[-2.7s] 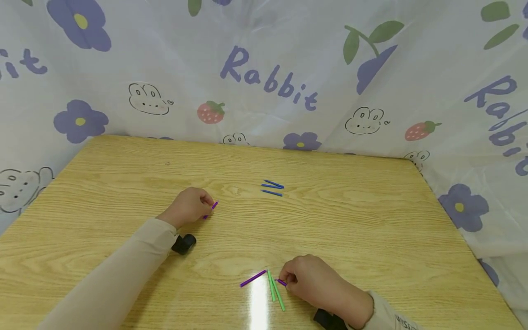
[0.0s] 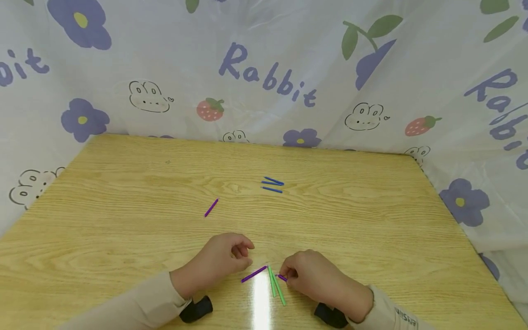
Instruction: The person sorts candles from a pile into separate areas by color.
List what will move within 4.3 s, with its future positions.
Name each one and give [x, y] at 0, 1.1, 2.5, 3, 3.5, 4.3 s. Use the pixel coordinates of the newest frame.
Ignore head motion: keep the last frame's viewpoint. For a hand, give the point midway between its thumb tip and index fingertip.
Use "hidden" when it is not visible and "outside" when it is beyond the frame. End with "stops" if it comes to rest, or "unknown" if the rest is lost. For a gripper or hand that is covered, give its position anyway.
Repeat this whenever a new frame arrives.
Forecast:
purple candle: [285, 279] [285, 280] [282, 247] [277, 233] [264, 217] [250, 206]
left hand: [247, 255] [246, 274] stops
right hand: [277, 279] [278, 280] [274, 242] [265, 227] [253, 212] [240, 200]

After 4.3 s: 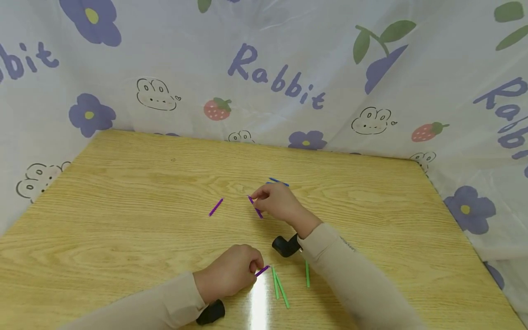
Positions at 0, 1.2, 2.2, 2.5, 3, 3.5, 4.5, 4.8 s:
purple candle: [256, 207] [244, 207] stops
right hand: [246, 201] [235, 202] [235, 202] [234, 202] [234, 201] [233, 201] [240, 198] [245, 196]

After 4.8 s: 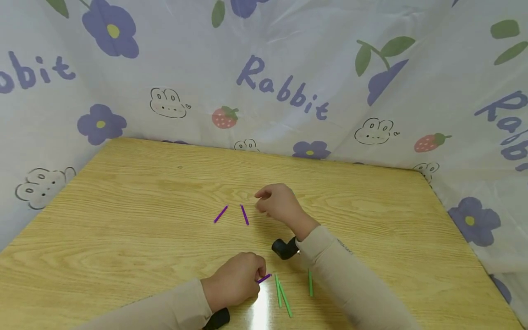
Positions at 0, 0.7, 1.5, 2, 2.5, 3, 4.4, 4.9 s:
purple candle: [261, 280] [260, 280] [259, 277] [259, 277] [260, 276] [260, 276] [253, 255] [241, 232]
left hand: [250, 282] [249, 280] [248, 278] [249, 277] [250, 278] [250, 278] [243, 256] [234, 233]
right hand: [249, 200] [274, 204] [290, 227] [298, 239] [303, 252] [302, 262] [299, 268] [300, 267]

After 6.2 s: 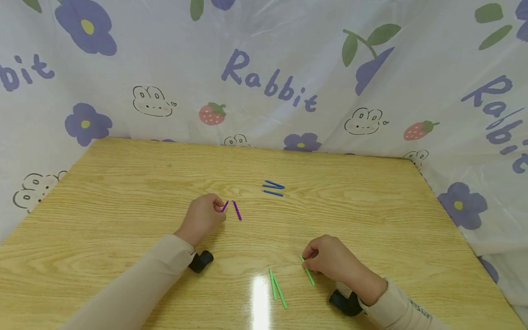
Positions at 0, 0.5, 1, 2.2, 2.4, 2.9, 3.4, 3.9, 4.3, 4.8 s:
left hand: [216, 211] [216, 210] [217, 210] [219, 209] [220, 210] [219, 210] [218, 204] [223, 209] [238, 214] [255, 230]

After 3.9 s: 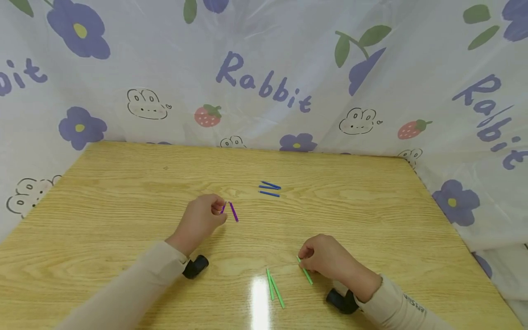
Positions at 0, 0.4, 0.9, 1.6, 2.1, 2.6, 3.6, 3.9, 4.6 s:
left hand: [219, 211] [234, 216] [251, 231] [268, 259] [273, 268] [274, 272] [274, 278] [272, 273] [270, 276]

